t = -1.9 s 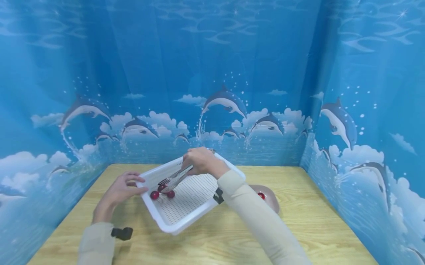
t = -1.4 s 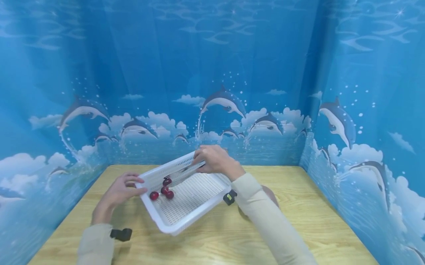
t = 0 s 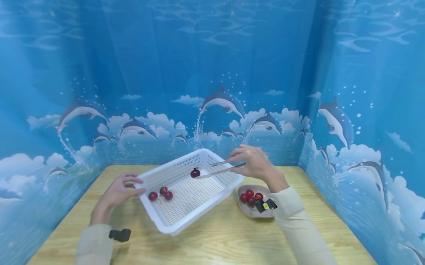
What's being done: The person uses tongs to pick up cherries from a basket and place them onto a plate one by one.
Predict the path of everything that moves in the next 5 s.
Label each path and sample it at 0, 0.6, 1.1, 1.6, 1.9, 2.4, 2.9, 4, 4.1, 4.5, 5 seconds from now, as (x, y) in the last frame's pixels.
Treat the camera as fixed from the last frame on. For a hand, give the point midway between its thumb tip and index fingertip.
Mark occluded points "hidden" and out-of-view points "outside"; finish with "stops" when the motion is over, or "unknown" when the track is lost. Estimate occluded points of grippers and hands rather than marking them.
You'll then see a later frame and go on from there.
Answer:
metal tongs: (224, 166) (244, 168) (255, 172) (270, 176) (278, 180) (292, 188) (290, 187) (255, 165) (248, 164) (225, 163) (202, 164)
dark red cherry: (195, 174) (213, 172) (224, 174) (239, 179) (247, 182) (256, 195) (258, 209) stops
right hand: (227, 167) (245, 170) (258, 173) (271, 178) (280, 182) (292, 190) (289, 189) (252, 168) (245, 167) (222, 164) (204, 164)

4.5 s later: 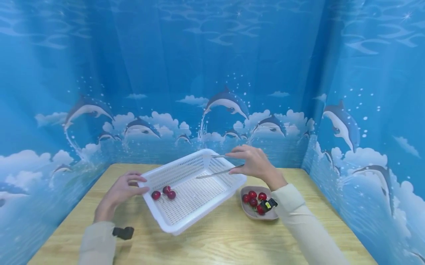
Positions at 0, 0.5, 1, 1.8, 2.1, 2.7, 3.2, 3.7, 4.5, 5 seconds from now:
metal tongs: (228, 163) (206, 164) (191, 169) (184, 179) (185, 180) (188, 181) (192, 181) (193, 176) (204, 173) (214, 172)
dark red cherry: (171, 194) (171, 194) (171, 194) (171, 194) (174, 194) (179, 192) (180, 191) (181, 186) (188, 181) (198, 182)
right hand: (226, 165) (208, 164) (196, 167) (187, 177) (188, 178) (192, 179) (197, 178) (199, 172) (210, 169) (221, 170)

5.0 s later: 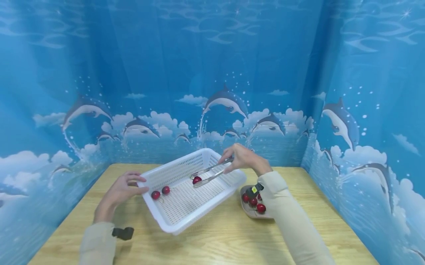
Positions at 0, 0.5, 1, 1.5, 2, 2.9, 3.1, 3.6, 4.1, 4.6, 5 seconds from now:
metal tongs: (214, 172) (224, 171) (237, 170) (250, 174) (263, 179) (270, 184) (271, 185) (278, 190) (285, 193) (286, 193) (283, 187)
dark red cherry: (197, 181) (205, 179) (216, 178) (228, 181) (240, 185) (246, 190) (247, 192) (254, 195) (260, 197) (261, 198) (261, 202)
right hand: (220, 169) (230, 170) (241, 170) (254, 175) (266, 180) (272, 186) (273, 187) (280, 191) (285, 195) (286, 194) (282, 188)

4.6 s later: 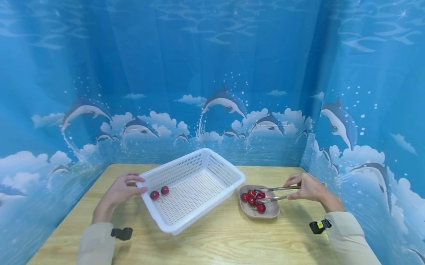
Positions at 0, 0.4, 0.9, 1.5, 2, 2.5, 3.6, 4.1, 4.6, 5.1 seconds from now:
metal tongs: (285, 193) (282, 187) (275, 177) (252, 170) (225, 164) (206, 164) (181, 173) (179, 179) (180, 180) (177, 175)
right hand: (285, 194) (281, 188) (273, 178) (251, 171) (225, 165) (206, 164) (184, 171) (184, 175) (184, 177) (183, 171)

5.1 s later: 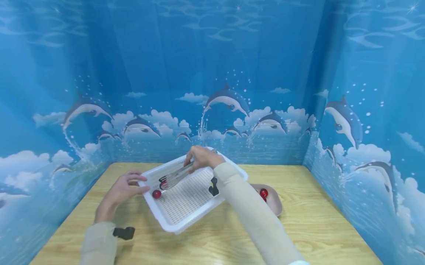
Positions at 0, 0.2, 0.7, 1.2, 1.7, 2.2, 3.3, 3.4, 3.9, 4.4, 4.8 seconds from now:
metal tongs: (179, 174) (178, 172) (181, 172) (184, 174) (188, 173) (198, 172) (226, 174) (229, 174) (245, 177) (263, 179) (275, 182)
dark red cherry: (164, 185) (162, 183) (161, 185) (165, 187) (169, 185) (177, 185) (202, 185) (205, 185) (220, 187) (237, 188) (247, 188)
right hand: (185, 171) (185, 169) (188, 170) (191, 172) (195, 171) (204, 171) (230, 174) (233, 175) (249, 177) (267, 181) (278, 183)

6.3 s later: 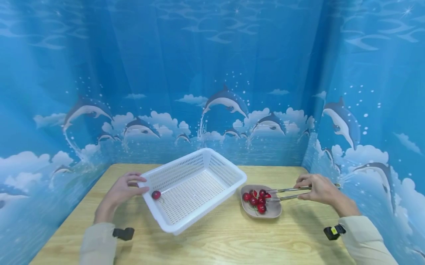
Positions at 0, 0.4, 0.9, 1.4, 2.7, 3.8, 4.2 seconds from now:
metal tongs: (297, 193) (298, 194) (292, 183) (280, 176) (232, 164) (193, 167) (183, 172)
right hand: (295, 194) (296, 195) (290, 184) (277, 178) (228, 167) (198, 167) (187, 171)

